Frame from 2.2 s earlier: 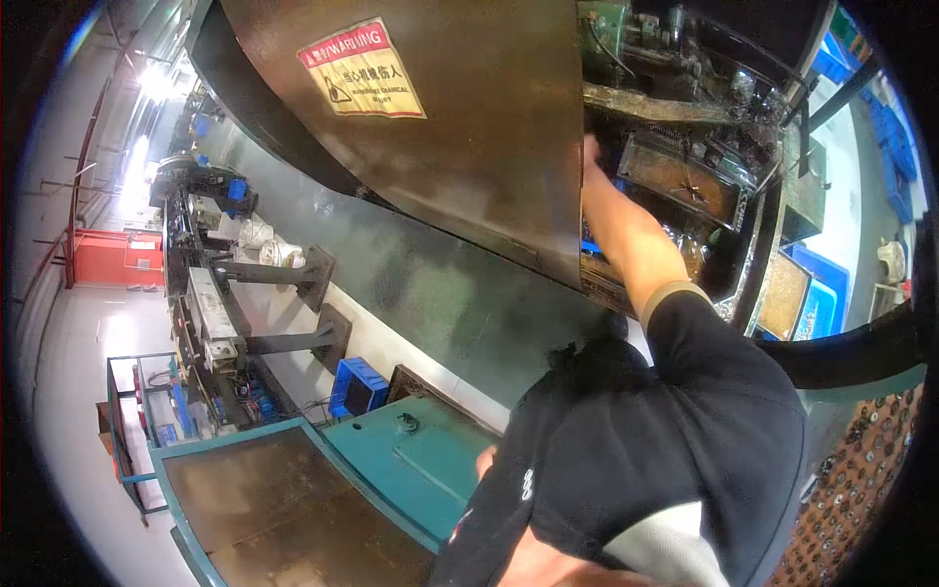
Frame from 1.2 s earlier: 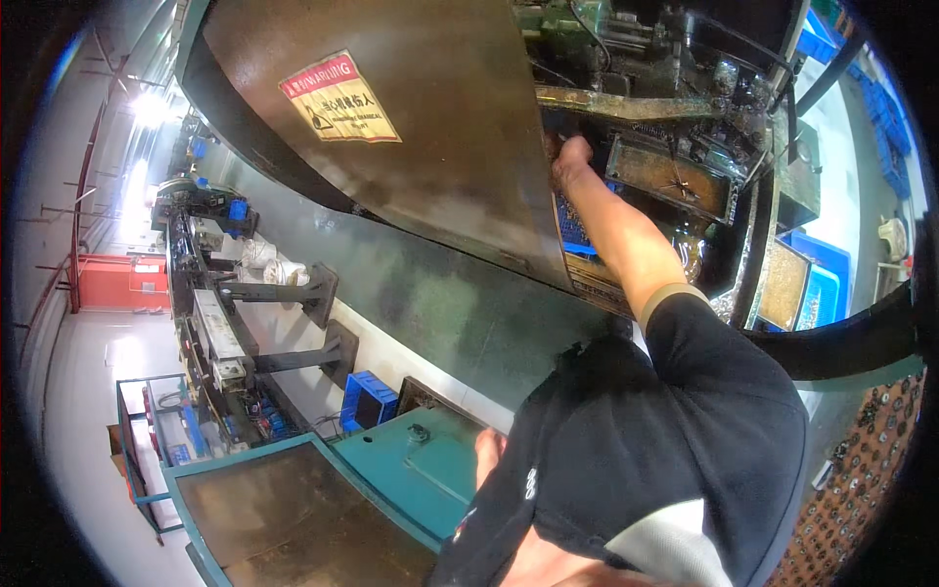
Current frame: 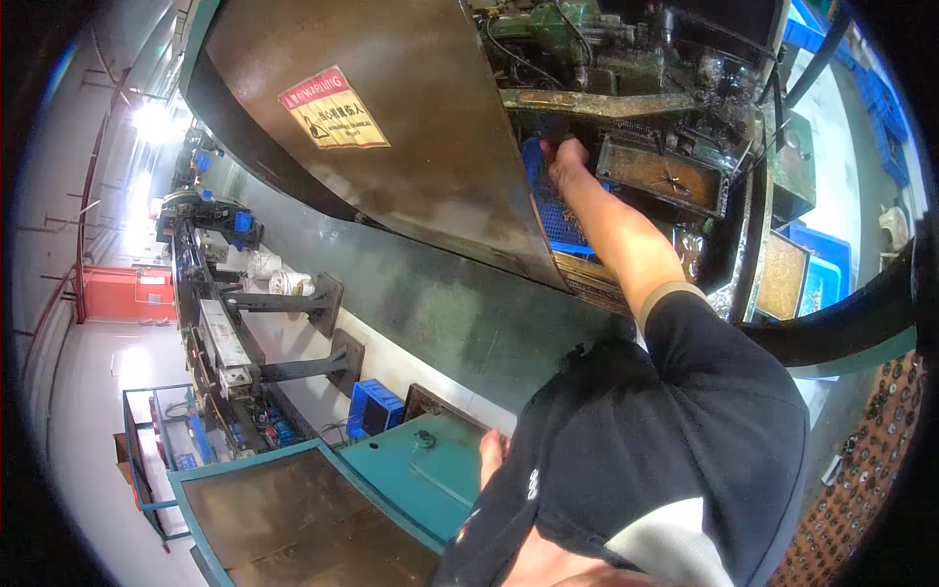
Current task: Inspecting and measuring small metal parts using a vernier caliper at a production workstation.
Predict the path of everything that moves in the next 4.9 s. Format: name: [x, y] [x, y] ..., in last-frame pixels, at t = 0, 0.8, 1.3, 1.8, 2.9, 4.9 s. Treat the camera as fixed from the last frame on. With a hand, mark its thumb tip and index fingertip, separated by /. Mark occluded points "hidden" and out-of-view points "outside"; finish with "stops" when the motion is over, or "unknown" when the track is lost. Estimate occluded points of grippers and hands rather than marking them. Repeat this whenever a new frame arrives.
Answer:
left hand: [499, 428]/[504, 436] [499, 428]/[501, 432] [498, 426]/[500, 429] [490, 379]/[490, 375] [678, 285]/[678, 274] [655, 273]/[651, 270]
right hand: [565, 133]/[560, 128] [567, 132]/[562, 125] [549, 161]/[546, 164] [601, 200]/[590, 200] [678, 258]/[664, 267] [659, 319]/[684, 287]

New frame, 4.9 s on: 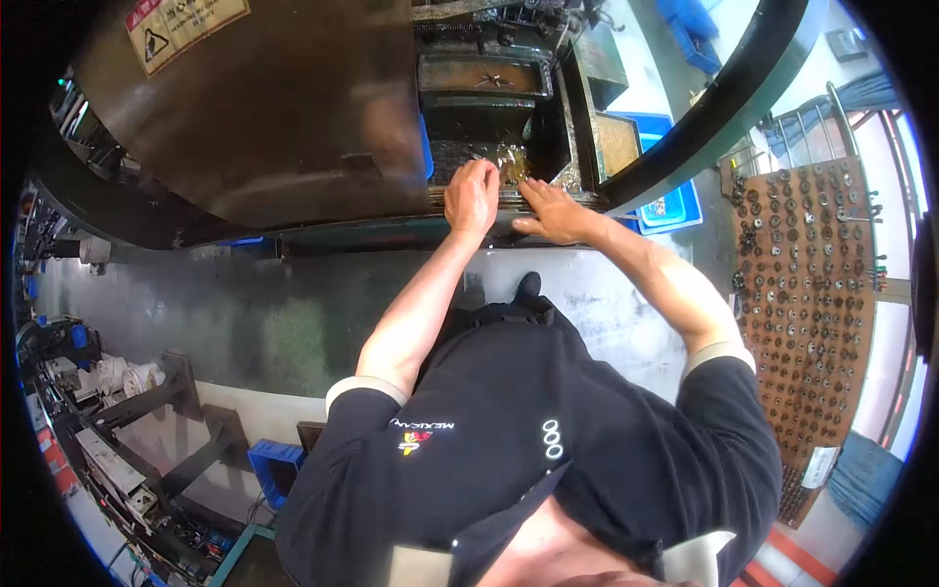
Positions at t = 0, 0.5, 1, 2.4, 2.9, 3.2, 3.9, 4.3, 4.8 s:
thin dark metal pin gauge: [493, 79] [493, 79] [493, 79] [493, 79] [493, 79] [493, 79] [493, 80] [495, 66] [640, 103]
left hand: [495, 170]/[490, 170] [488, 167]/[484, 168] [494, 168]/[490, 169] [493, 171]/[489, 172] [489, 175]/[486, 175] [486, 174]/[485, 174] [491, 174]/[488, 173] [492, 173]/[489, 174] [460, 205]/[460, 203]
right hand: [515, 215]/[525, 180] [500, 182]/[498, 177] [527, 211]/[528, 180] [483, 110]/[509, 62] [483, 133]/[498, 123] [475, 118]/[495, 100] [497, 82]/[496, 79] [504, 79]/[506, 73] [643, 68]/[646, 51]

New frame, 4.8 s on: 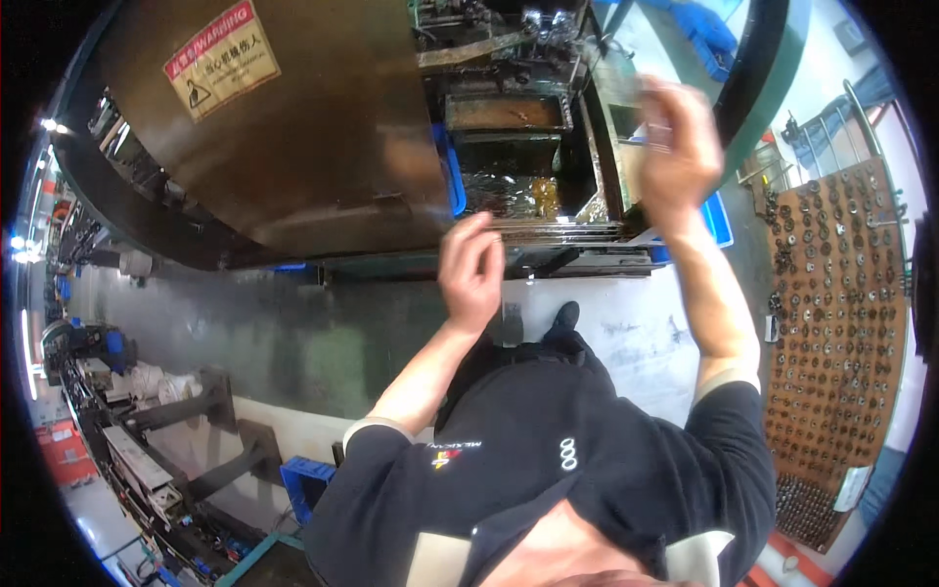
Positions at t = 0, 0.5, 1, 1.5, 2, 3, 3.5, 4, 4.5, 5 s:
thin dark metal pin gauge: [643, 135] hidden hidden hidden hidden [761, 187] [762, 188] [757, 194] stops
left hand: [490, 238]/[490, 236] [397, 224]/[398, 223] [481, 219]/[480, 215] [565, 223]/[566, 221] [747, 233]/[745, 231] [730, 187]/[732, 195] stops
right hand: [648, 99]/[648, 82] [714, 184]/[714, 179] [672, 212]/[670, 208] [672, 207]/[668, 203] [697, 188]/[692, 190] [756, 189]/[750, 183] [757, 189]/[751, 184] [753, 194]/[748, 193] [751, 194]/[742, 198] [751, 195]/[743, 190]

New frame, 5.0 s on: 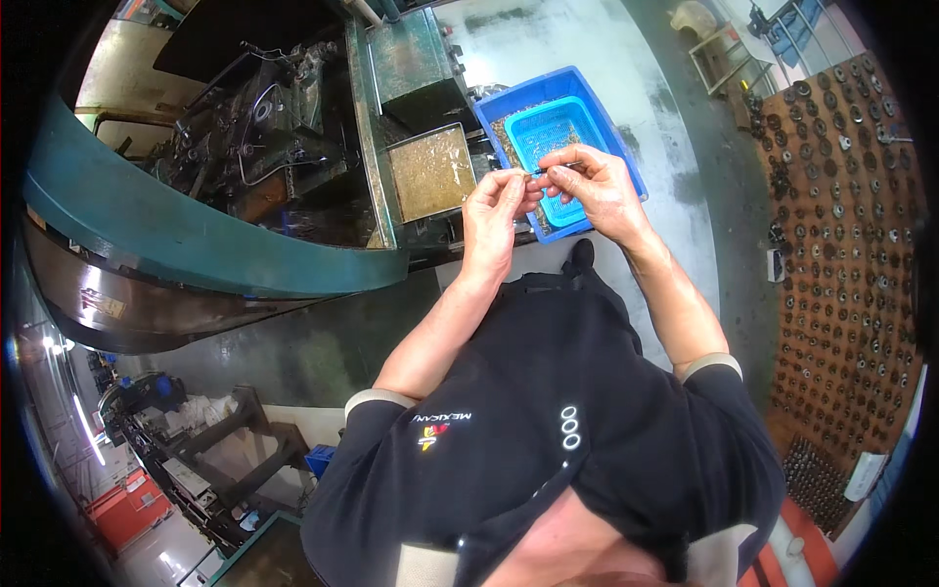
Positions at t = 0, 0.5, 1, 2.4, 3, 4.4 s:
right hand: [554, 169]/[544, 163] [552, 160]/[545, 159] [547, 163]/[533, 156] [548, 164]/[551, 162] [548, 166]/[554, 163] [556, 165]/[566, 166]

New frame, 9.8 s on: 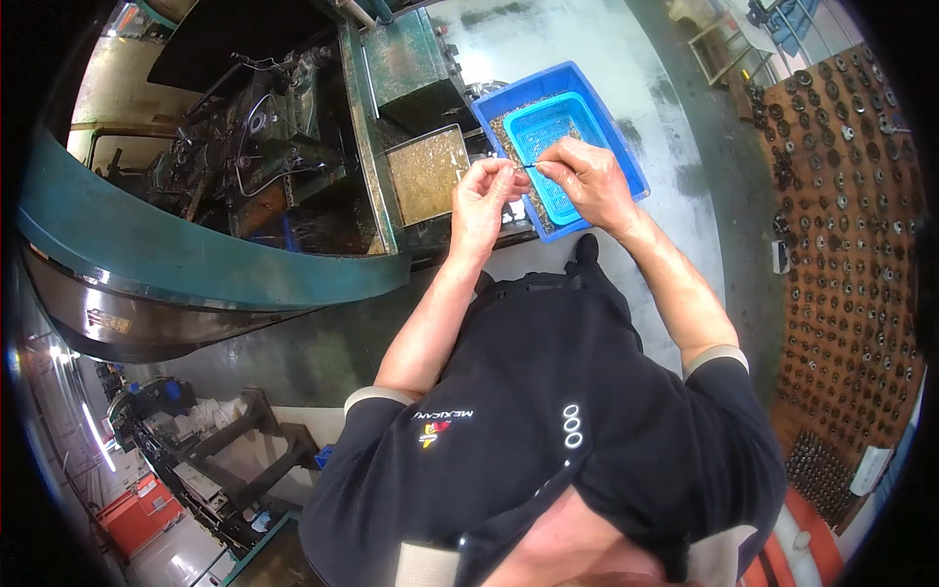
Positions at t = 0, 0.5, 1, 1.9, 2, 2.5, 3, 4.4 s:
thin dark metal pin gauge: [531, 166] [534, 163] [531, 168] [520, 175] [517, 176] [512, 176] [516, 175] [458, 130]
small machined metal part: [514, 166] [519, 167] [518, 170] [507, 176] [506, 178] [495, 173] [505, 179] [453, 133]
left hand: [512, 169]/[516, 168] [514, 173]/[519, 173] [514, 175]/[518, 175] [502, 178]/[506, 174] [498, 178]/[503, 177] [495, 176]/[502, 183] [493, 176]/[502, 186] [454, 132]/[467, 147]
right hand: [545, 165]/[550, 162] [545, 169]/[550, 167] [546, 167]/[550, 170] [530, 165]/[537, 181] [528, 170]/[535, 182] [528, 174]/[528, 173] [527, 175]/[528, 171] [468, 136]/[476, 132]

